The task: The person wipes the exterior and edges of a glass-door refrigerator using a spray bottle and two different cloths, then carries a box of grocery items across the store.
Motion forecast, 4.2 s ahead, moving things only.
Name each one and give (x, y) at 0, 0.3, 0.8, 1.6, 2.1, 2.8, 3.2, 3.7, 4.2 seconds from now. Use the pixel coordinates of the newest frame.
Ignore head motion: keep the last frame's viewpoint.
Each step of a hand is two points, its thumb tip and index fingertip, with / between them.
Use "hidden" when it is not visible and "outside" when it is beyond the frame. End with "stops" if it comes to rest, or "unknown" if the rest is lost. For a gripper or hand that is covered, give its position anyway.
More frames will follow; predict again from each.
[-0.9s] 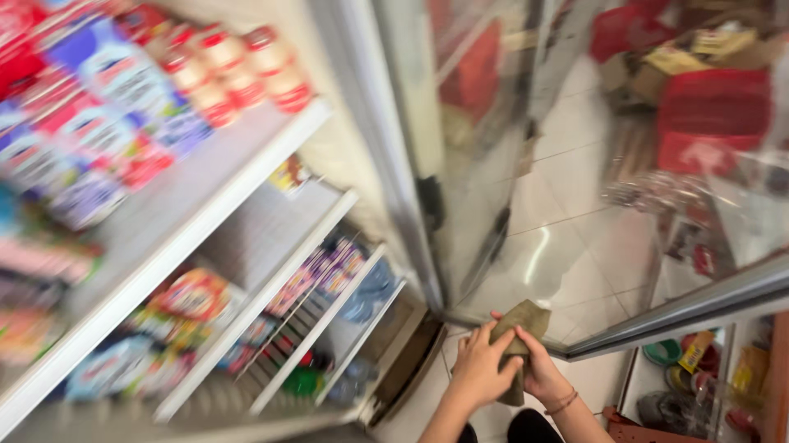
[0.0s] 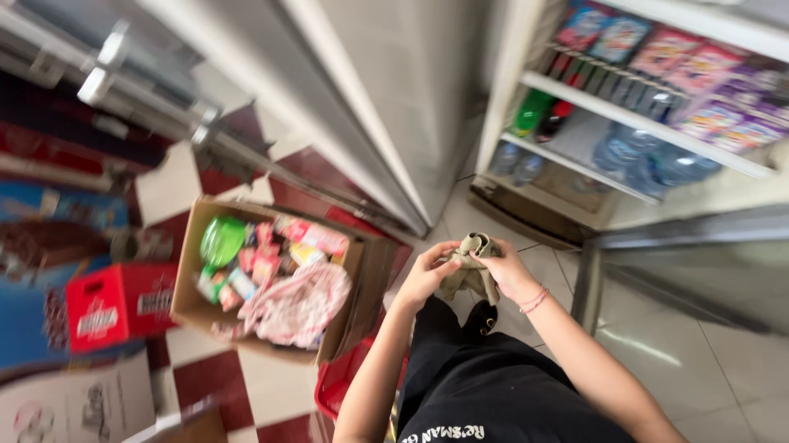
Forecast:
olive green cloth: (470, 267) (400, 275) (320, 277) hidden hidden hidden (248, 274) stops
red and white checkered cloth: (296, 304) (296, 304) (299, 306) (245, 306) (203, 280) (173, 285) (76, 259) (226, 318) (213, 286)
left hand: (457, 262)/(461, 245) (374, 277)/(374, 262) (279, 315)/(245, 332) (197, 324)/(177, 297) (129, 332)/(92, 319) (95, 324)/(85, 297) outside (152, 384)/(203, 360) (155, 382)/(146, 357)
right hand: (471, 252)/(466, 244) (395, 263)/(387, 257) (312, 274)/(307, 260) (236, 278)/(235, 267) (267, 247)/(266, 238) (190, 246)/(168, 231) (127, 218)/(127, 219) (168, 247)/(156, 269) (202, 213)/(189, 221)

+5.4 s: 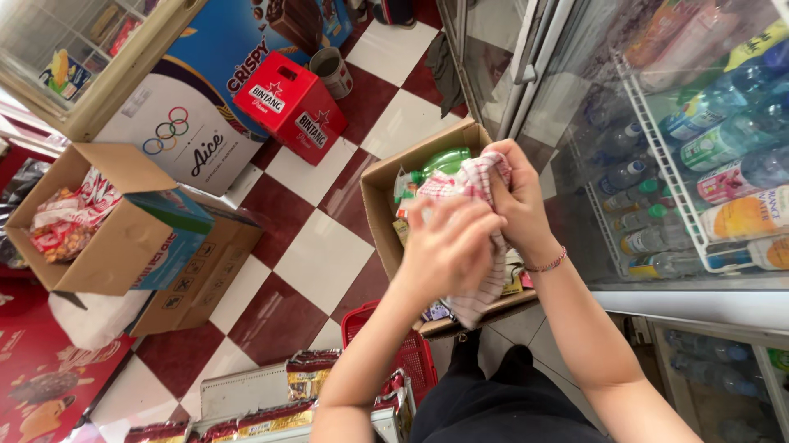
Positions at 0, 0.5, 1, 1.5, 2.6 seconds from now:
red and white checkered cloth: (471, 221) (498, 191) (550, 249) (484, 199) (605, 330)
left hand: (482, 231)/(486, 209) (433, 223)/(434, 209) (466, 231)/(462, 207) (478, 197)/(467, 152) (606, 301)/(637, 257)
right hand: (484, 168)/(481, 161) (526, 144)/(518, 138) (540, 183)/(534, 195) (507, 172)/(510, 160) (653, 308)/(600, 280)

